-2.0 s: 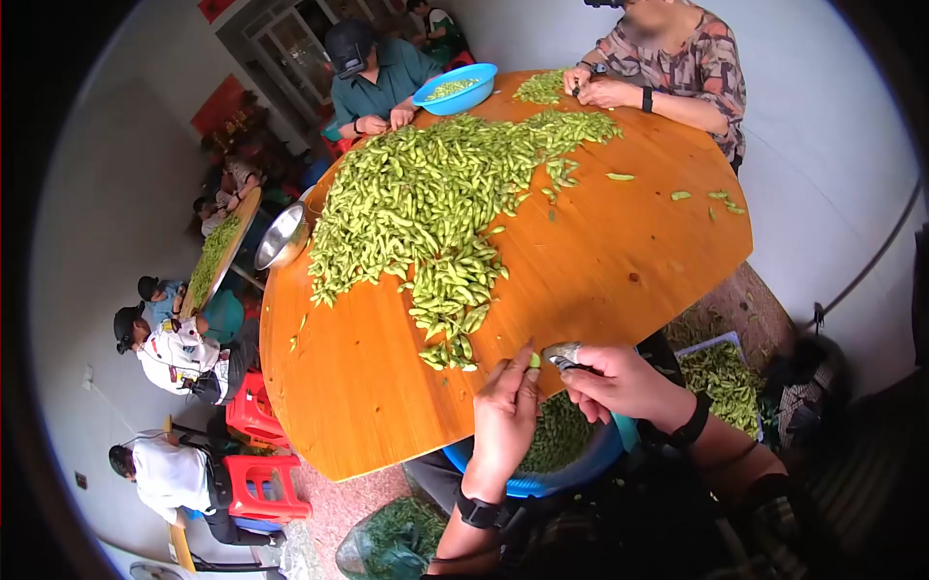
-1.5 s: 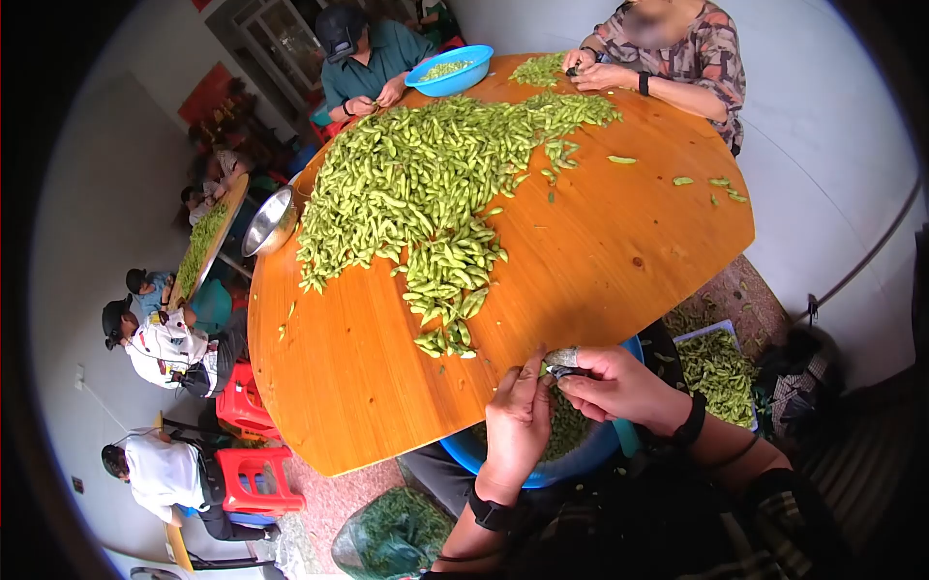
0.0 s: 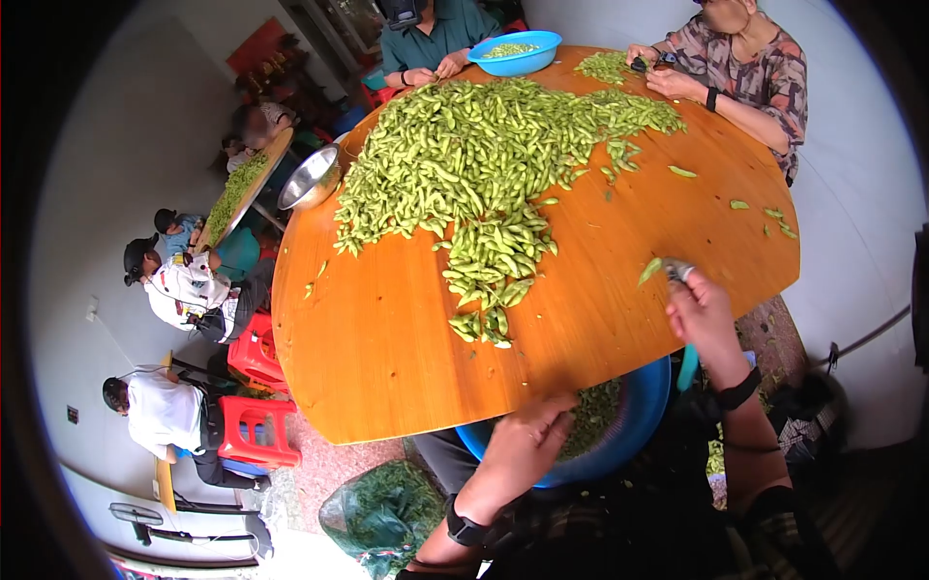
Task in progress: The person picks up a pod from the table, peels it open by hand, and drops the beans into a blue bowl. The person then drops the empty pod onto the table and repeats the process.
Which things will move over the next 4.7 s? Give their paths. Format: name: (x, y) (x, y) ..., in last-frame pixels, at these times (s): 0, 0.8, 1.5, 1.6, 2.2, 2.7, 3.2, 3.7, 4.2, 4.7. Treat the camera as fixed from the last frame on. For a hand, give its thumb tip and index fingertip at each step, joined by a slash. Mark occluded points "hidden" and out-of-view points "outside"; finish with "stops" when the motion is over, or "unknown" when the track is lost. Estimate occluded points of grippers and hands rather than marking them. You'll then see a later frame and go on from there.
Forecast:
small teal-handled peeling knife: (682, 283) (694, 278) (693, 282) (689, 283) (634, 356) (628, 364) (623, 356) (627, 350) (634, 355) (634, 372)
green soybean pod: (650, 270) (650, 235) stops
handful of green soybean pods: hidden (601, 278) (625, 307) (627, 306) (598, 346) (596, 354) (597, 357) (602, 350) (612, 347) (609, 363)
left hand: (567, 417)/(577, 396) (558, 307)/(558, 308) (612, 291)/(601, 286) (604, 294)/(596, 292) (603, 356)/(600, 342) (600, 367)/(592, 359) (591, 367)/(591, 355) (591, 350)/(590, 337) (599, 354)/(604, 344) (604, 371)/(609, 354)
right hand: (673, 283)/(663, 272) (686, 280)/(679, 282) (688, 285)/(677, 275) (686, 288)/(674, 274) (629, 365)/(636, 376) (618, 367)/(615, 372) (619, 368)/(602, 366) (620, 359)/(605, 350) (610, 365)/(614, 362) (617, 374)/(630, 365)

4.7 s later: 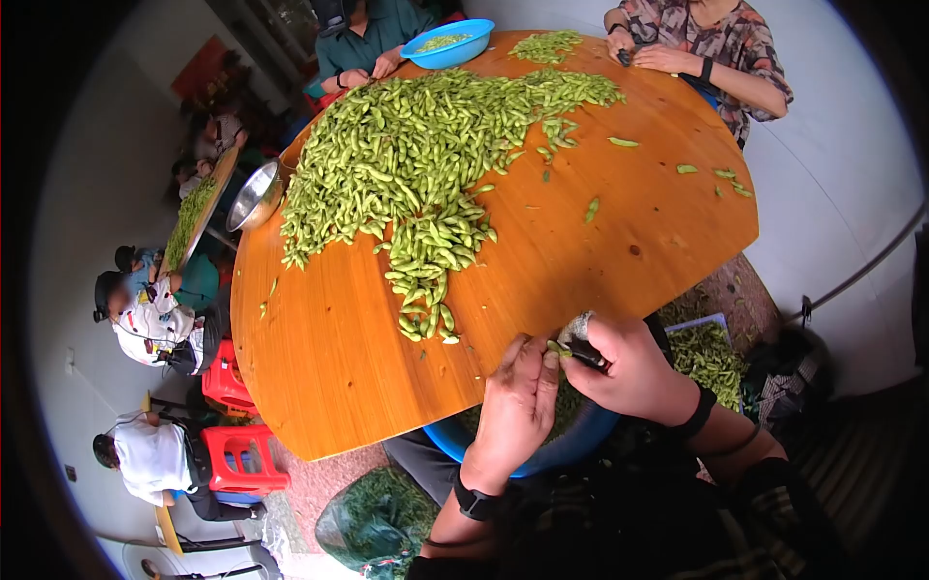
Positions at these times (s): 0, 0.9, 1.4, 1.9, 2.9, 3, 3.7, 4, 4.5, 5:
small teal-handled peeling knife: (584, 354) (570, 299) (591, 346) (590, 352) (580, 353) (579, 352) (577, 359) (649, 264) (665, 250) (568, 351)
handful of green soybean pods: (556, 348) (539, 310) (548, 339) (549, 338) (548, 353) (548, 352) (542, 347) (612, 252) (609, 216) (609, 216)
left hand: (551, 356)/(554, 338) (547, 348)/(543, 329) (540, 361)/(538, 323) (549, 356)/(543, 318) (551, 366)/(550, 353) (550, 366)/(551, 351) (541, 354)/(550, 336) (545, 408)/(557, 388) (442, 322)/(431, 319) (541, 361)/(529, 324)
right hand: (566, 358)/(579, 347) (552, 313)/(571, 326) (589, 349)/(583, 357) (582, 358)/(582, 367) (570, 362)/(565, 367) (572, 362)/(567, 368) (567, 365)/(553, 351) (641, 266)/(629, 256) (659, 249)/(654, 253) (562, 358)/(564, 372)

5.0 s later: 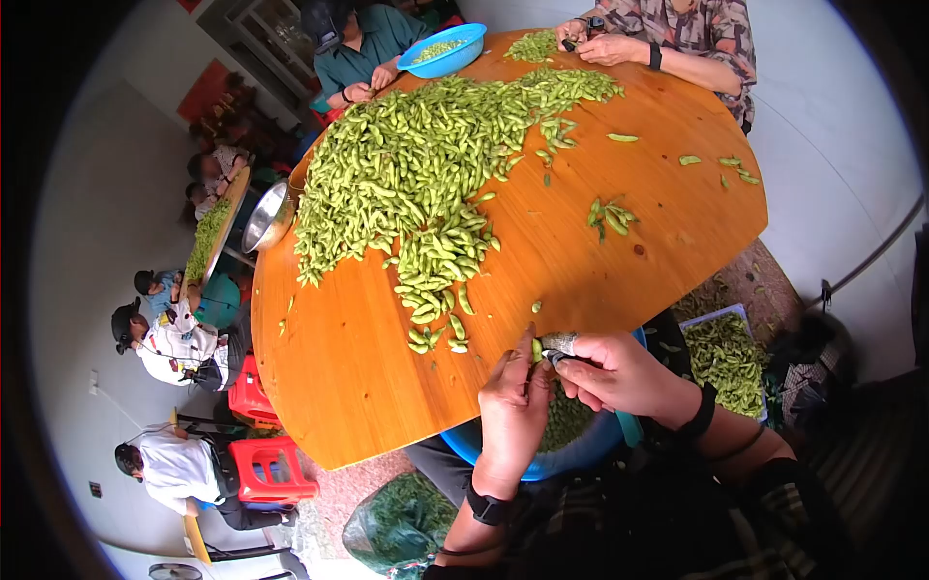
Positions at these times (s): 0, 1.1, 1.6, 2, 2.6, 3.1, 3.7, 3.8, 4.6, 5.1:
small teal-handled peeling knife: (568, 360) (568, 378) (561, 382) (551, 387) (559, 389) (559, 390) (558, 398) (558, 398) (649, 253) (650, 252)
green soybean pod: (536, 349) (533, 374) (528, 375) (528, 387) (530, 385) (531, 391) (526, 394) (526, 396) (614, 230) (615, 230)
left hand: (544, 369)/(531, 332) (541, 379)/(540, 364) (526, 376)/(535, 364) (516, 380)/(530, 371) (521, 386)/(523, 382) (516, 399)/(521, 383) (524, 403)/(537, 405) (526, 406)/(539, 406) (461, 349)/(448, 341) (463, 298)/(451, 299)
right hand: (562, 367)/(565, 380) (557, 388)/(547, 383) (547, 387)/(540, 378) (546, 395)/(544, 400) (548, 399)/(543, 393) (550, 403)/(537, 389) (551, 410)/(536, 397) (550, 411)/(536, 398) (642, 248)/(634, 252) (643, 251)/(633, 252)

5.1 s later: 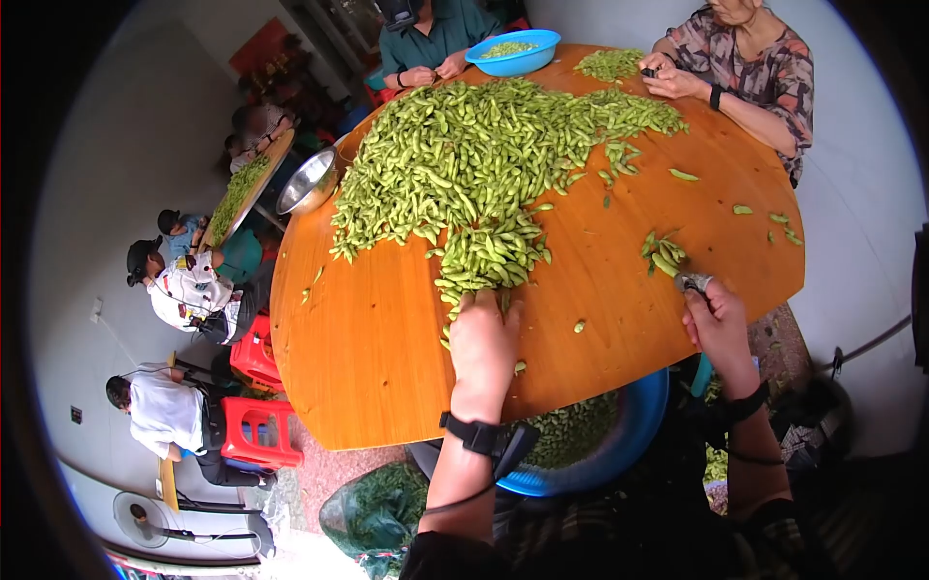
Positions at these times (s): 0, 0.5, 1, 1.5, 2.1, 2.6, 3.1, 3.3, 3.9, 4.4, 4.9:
small teal-handled peeling knife: (697, 294) (608, 363) (601, 398) (600, 402) (599, 424) (605, 409) (684, 302) (678, 310) (593, 400) (596, 407) (601, 414)
green soybean pod: hidden (571, 360) (578, 395) (573, 400) (577, 420) (574, 408) (661, 295) (653, 303) (608, 344) stops
green soybean pod: hidden hidden hidden hidden hidden hidden hidden hidden (577, 389) (575, 401) (580, 409)
left hand: (509, 305)/(496, 304) (574, 372)/(573, 353) (575, 405)/(576, 372) (571, 410)/(578, 387) (560, 419)/(570, 407) (561, 420)/(571, 408) (490, 357)/(493, 346) (492, 345)/(490, 350) (570, 390)/(568, 378) (570, 413)/(571, 385) (572, 414)/(575, 395)
right hand: (690, 292)/(680, 291) (606, 373)/(593, 375) (599, 406)/(592, 414) (594, 410)/(587, 410) (594, 429)/(583, 420) (598, 418)/(585, 400) (680, 302)/(674, 309) (672, 315)/(661, 307) (589, 410)/(587, 406) (590, 414)/(593, 422) (594, 424)/(587, 418)

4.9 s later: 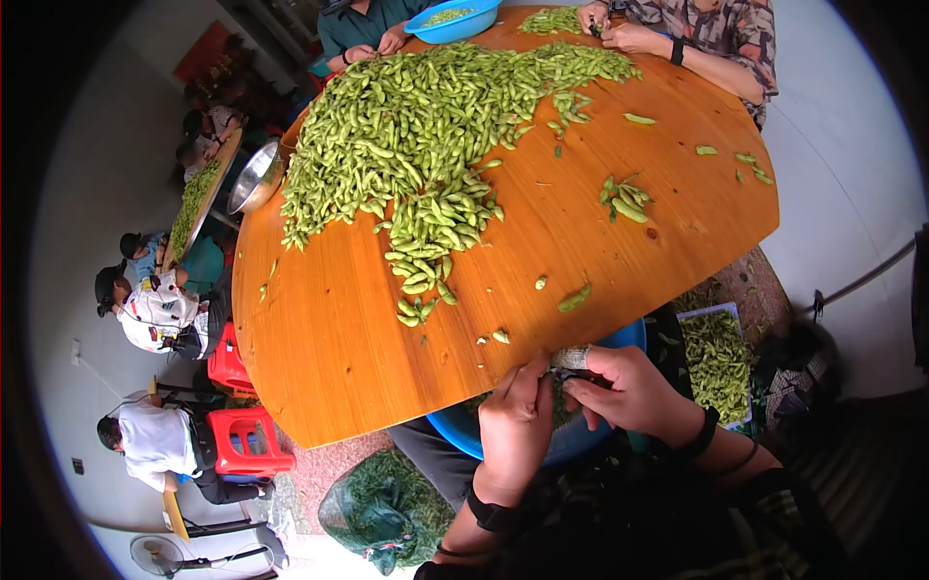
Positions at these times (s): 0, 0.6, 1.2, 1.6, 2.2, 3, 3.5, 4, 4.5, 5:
small teal-handled peeling knife: (575, 376) (575, 377) (574, 393) (577, 380) (619, 295) (553, 378) (566, 381) (571, 367) (644, 264) (550, 357)
green soybean pod: (552, 373) (549, 380) (548, 397) (545, 385) hidden hidden hidden hidden hidden hidden
green soybean pod: hidden hidden hidden hidden hidden (527, 371) (529, 380) (547, 367) (625, 277) (615, 285)
left hand: (544, 378)/(544, 358) (549, 391)/(546, 372) (537, 393)/(537, 387) (521, 413)/(530, 396) (411, 332)/(404, 324) (526, 386)/(517, 351) (533, 391)/(535, 373) (517, 402)/(524, 382) (400, 318)/(401, 303) (524, 365)/(516, 332)
right hand: (569, 387)/(560, 381) (569, 388)/(554, 386) (568, 406)/(564, 405) (572, 390)/(558, 384) (613, 301)/(597, 291) (546, 386)/(538, 381) (554, 392)/(543, 387) (568, 376)/(554, 363) (640, 268)/(640, 275) (548, 367)/(560, 384)

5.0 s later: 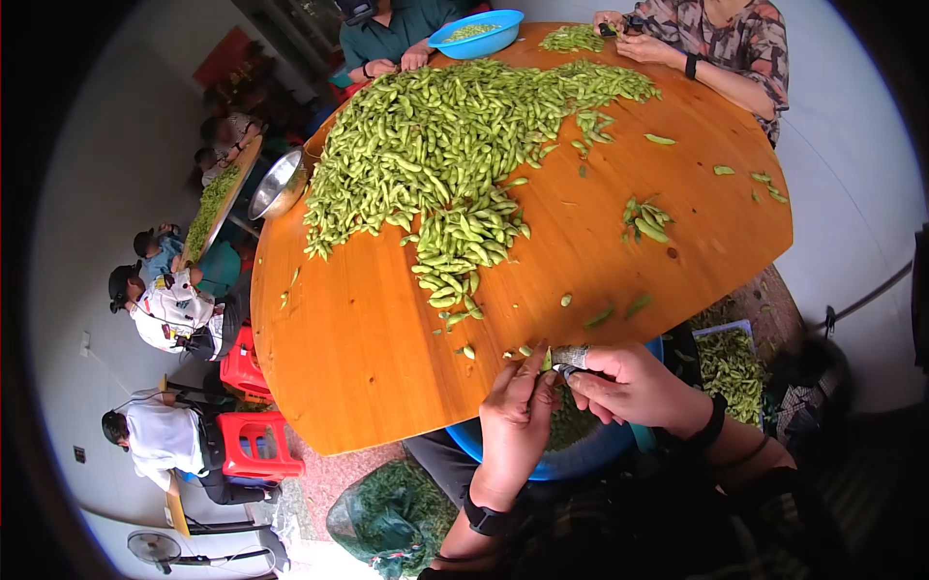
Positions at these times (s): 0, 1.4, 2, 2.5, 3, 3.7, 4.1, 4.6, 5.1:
small teal-handled peeling knife: (576, 371) (591, 410) (671, 254) (675, 252) (678, 252) (724, 259) (772, 310) (746, 364) (731, 368)
handful of green soybean pods: (647, 219) (647, 219) (647, 219) (647, 219) (647, 219) (647, 219) (647, 219) (787, 284) hidden
green soybean pod: (547, 360) (556, 398) (643, 241) (646, 253) (646, 253) (646, 253) (646, 253) hidden hidden
left hand: (549, 379)/(543, 347) (562, 407)/(567, 381) (522, 432)/(526, 423) (507, 356)/(501, 355) (595, 394)/(593, 390) (597, 392)/(594, 376) (670, 284)/(620, 225) (782, 296)/(791, 250) (494, 234)/(488, 224)
right hand: (574, 380)/(585, 398) (583, 415)/(574, 407) (666, 254)/(660, 256) (671, 253)/(666, 260) (672, 256)/(663, 254) (718, 265)/(705, 260) (771, 311)/(763, 308) (747, 371)/(742, 373) (730, 372)/(725, 379)

